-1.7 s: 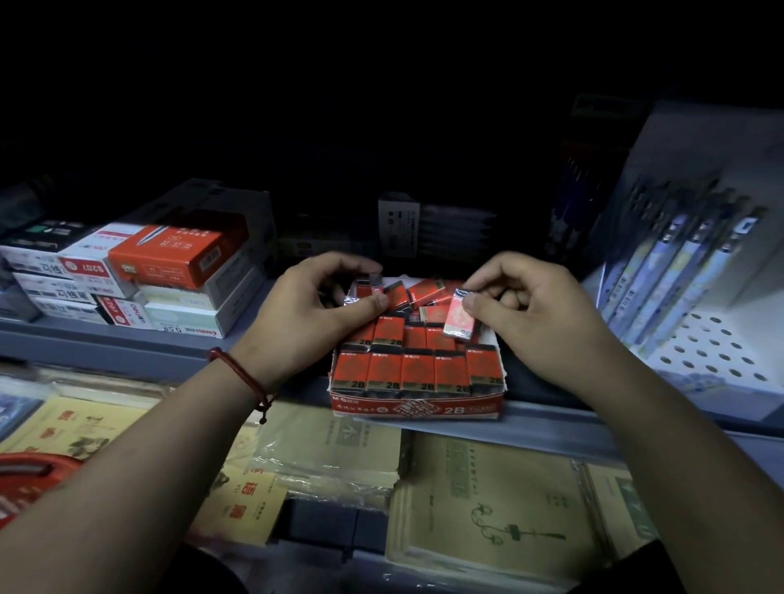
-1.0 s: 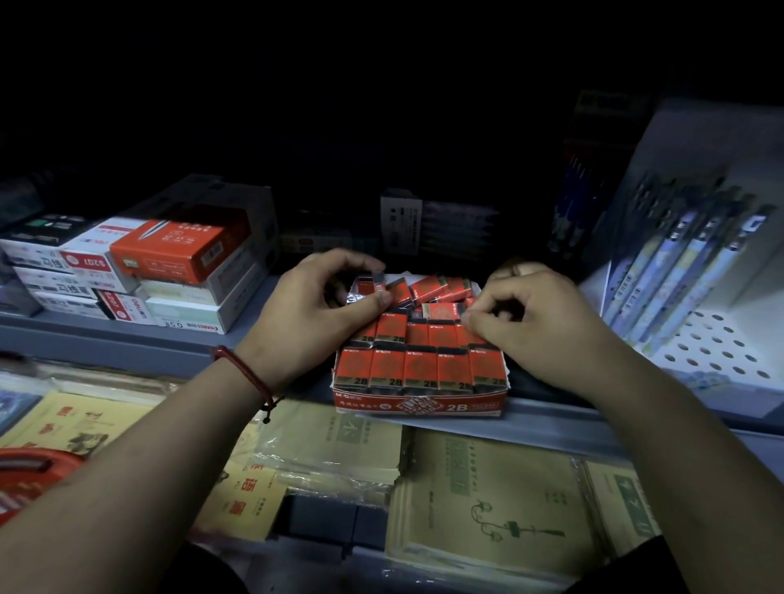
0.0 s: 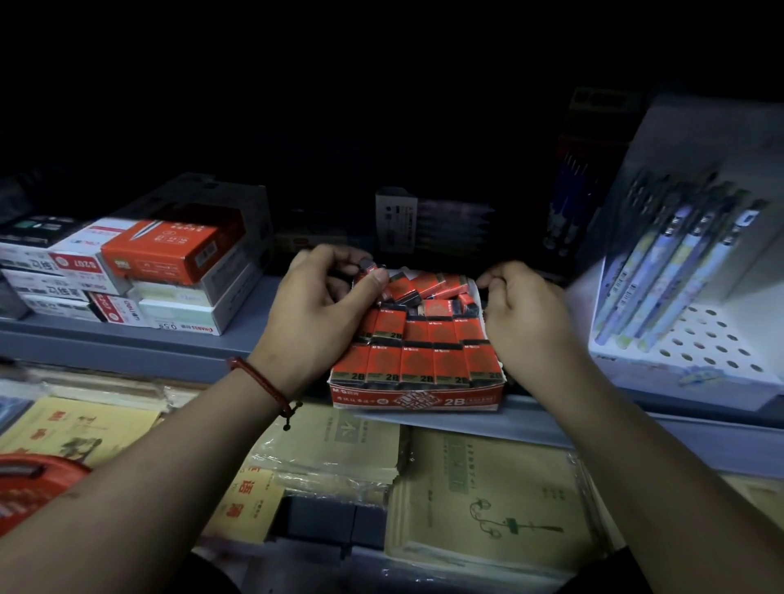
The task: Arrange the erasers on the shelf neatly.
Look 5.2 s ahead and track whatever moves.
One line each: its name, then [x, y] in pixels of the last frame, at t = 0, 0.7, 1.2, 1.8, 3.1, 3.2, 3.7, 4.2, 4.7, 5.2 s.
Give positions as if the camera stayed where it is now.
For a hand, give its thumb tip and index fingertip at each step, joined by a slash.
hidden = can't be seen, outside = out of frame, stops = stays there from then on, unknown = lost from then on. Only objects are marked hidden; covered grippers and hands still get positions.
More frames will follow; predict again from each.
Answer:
red 2B eraser: [398, 288] [398, 289] [402, 291] [427, 292] [417, 320] [415, 321] stops
red 2B eraser: hidden hidden hidden hidden [365, 275] [365, 275] [374, 279] [409, 288] [440, 309] [440, 323]
red 2B eraser: hidden hidden hidden hidden hidden hidden hidden hidden [365, 286] [383, 271]
left hand: [381, 270]/[370, 262] [383, 276]/[372, 263] [384, 292]/[395, 262] [370, 277]/[377, 270] [351, 258]/[360, 261] [351, 258]/[360, 263] [356, 259]/[365, 268] [376, 269]/[384, 267] [363, 273]/[358, 261] [368, 261]/[369, 249]
right hand: [500, 283]/[480, 280] [476, 286]/[471, 303] [427, 284]/[422, 274] [440, 283]/[416, 280] [431, 296]/[417, 294] [415, 306]/[408, 305] [411, 300]/[410, 310] [420, 282]/[420, 254] [443, 299]/[444, 294] [441, 281]/[437, 273]

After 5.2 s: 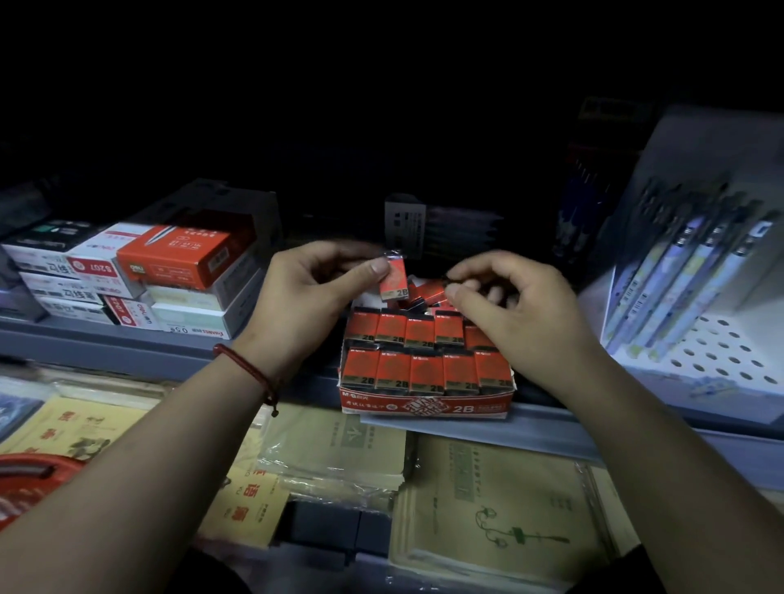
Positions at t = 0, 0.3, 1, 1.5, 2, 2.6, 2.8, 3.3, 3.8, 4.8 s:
red 2B eraser: [393, 278] [428, 309] [477, 329] stops
left hand: [378, 267]/[379, 255] [414, 297]/[412, 281] [424, 322]/[442, 292] [453, 418]/[468, 299] [447, 367]/[455, 297] [308, 266]/[340, 274] [317, 260]/[353, 270] [322, 256]/[354, 264] [362, 278]/[376, 275] [389, 293]/[398, 278]
right hand: [450, 288]/[447, 281] [434, 281]/[440, 253] [476, 314]/[478, 324] [477, 318]/[480, 328] [475, 310]/[472, 319] [527, 264]/[510, 271] [530, 262]/[493, 277] [528, 248]/[483, 272] [490, 274]/[468, 288] [428, 282]/[407, 280]

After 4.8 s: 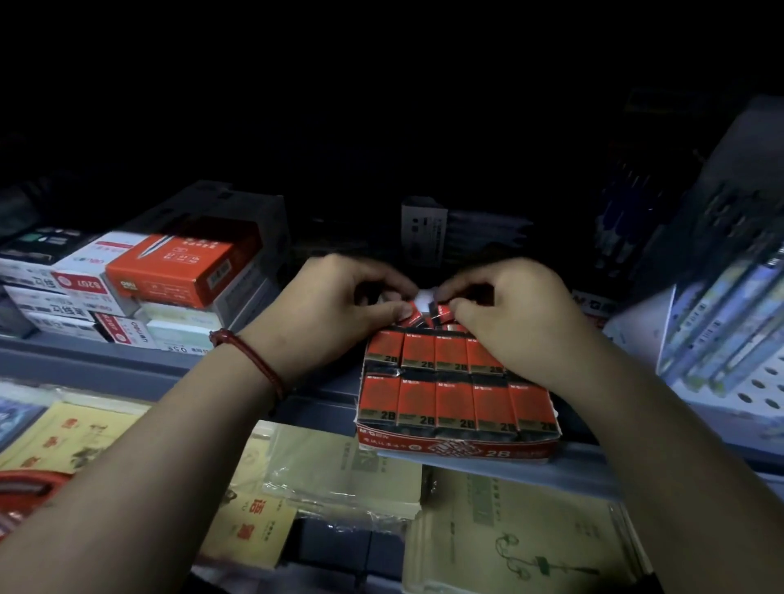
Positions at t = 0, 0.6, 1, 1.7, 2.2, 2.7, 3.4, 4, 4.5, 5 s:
red 2B eraser: [409, 315] [408, 317] [404, 318] [405, 293] [398, 308] [395, 315] [387, 319] stops
red 2B eraser: [446, 312] [468, 301] [475, 302] [465, 315] hidden hidden hidden [421, 290] [417, 295] [416, 319]
left hand: [408, 309]/[418, 292] [397, 300]/[416, 305] [394, 304]/[413, 310] [402, 277]/[401, 281] [389, 293]/[390, 272] [379, 295]/[396, 297] [364, 303]/[394, 312] [373, 289]/[388, 284] [399, 291]/[401, 283] [376, 300]/[407, 304]
right hand: [452, 298]/[429, 295] [472, 307]/[473, 287] [466, 302]/[484, 295] [446, 267]/[440, 271] [405, 282]/[412, 283] [419, 293]/[397, 291] [424, 299]/[402, 307] [436, 271]/[416, 270] [423, 277]/[452, 299] [420, 300]/[425, 301]

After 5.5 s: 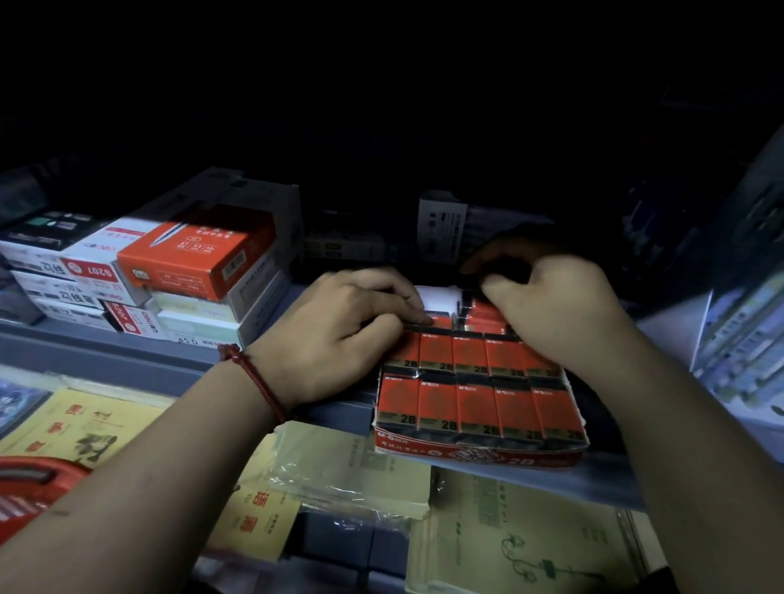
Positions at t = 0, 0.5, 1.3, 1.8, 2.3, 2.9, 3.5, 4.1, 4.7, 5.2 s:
red 2B eraser: [437, 322] [437, 323] [428, 315] [427, 321] [412, 314] [404, 313] stops
red 2B eraser: [486, 311] [484, 307] hidden hidden hidden [470, 312] [465, 315] [471, 297] [431, 317] [432, 316]
left hand: [394, 308]/[425, 322] [393, 293]/[418, 297] [375, 285]/[408, 272] [375, 292]/[406, 284] [376, 287]/[407, 283] [378, 287]/[410, 289] [384, 285]/[412, 294] stops
right hand: [487, 270]/[462, 267] [484, 306]/[476, 291] [448, 297]/[432, 303] [441, 327]/[410, 303] [433, 311]/[420, 310] [478, 298]/[468, 295] [470, 308]/[469, 302] [462, 275]/[481, 287] [437, 287]/[453, 320] [455, 261]/[445, 320]

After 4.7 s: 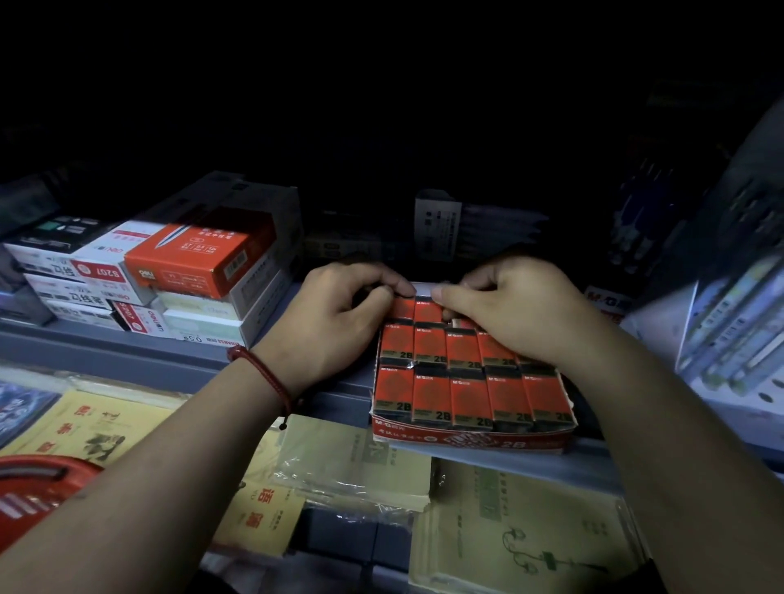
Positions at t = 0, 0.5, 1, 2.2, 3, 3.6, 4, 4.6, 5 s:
red 2B eraser: [466, 323] [466, 323] [463, 323] [466, 304] [410, 276] [407, 277] [408, 277] [413, 286] [414, 284]
left hand: [384, 285]/[408, 292] [385, 287]/[410, 294] [393, 290]/[416, 295] [395, 287]/[413, 286] [397, 277]/[408, 267] [396, 275]/[404, 267] [397, 275]/[406, 266] [400, 280]/[406, 274] [401, 278]/[407, 273]
right hand: [432, 282]/[448, 315] [449, 258]/[441, 315] [436, 259]/[450, 326] [460, 276]/[452, 276] [468, 316]/[464, 304] [477, 304]/[462, 306] [493, 295]/[472, 315] [469, 312]/[474, 311] [458, 316]/[453, 318]

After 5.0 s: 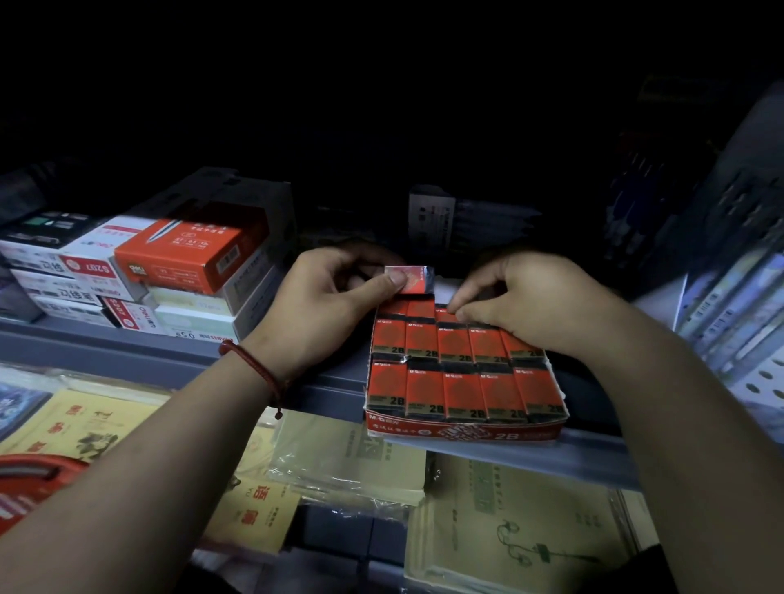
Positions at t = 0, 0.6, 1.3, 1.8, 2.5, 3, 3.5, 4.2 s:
red 2B eraser: [408, 279] [424, 287] [460, 303] [451, 313] stops
red 2B eraser: hidden hidden hidden hidden hidden [486, 292] [483, 302] [456, 284]
left hand: [395, 273]/[401, 269] [403, 288]/[401, 280] [407, 289]/[412, 291] [411, 292]/[425, 287] [432, 283]/[441, 286] [425, 281]/[436, 291] [419, 284]/[435, 294] [431, 272]/[433, 264]
right hand: [452, 311]/[447, 313] [430, 276]/[437, 283] [455, 282]/[468, 292] [487, 287]/[460, 292] [491, 306]/[500, 304] [490, 277]/[490, 267] [495, 284]/[498, 293] [457, 298]/[468, 268]

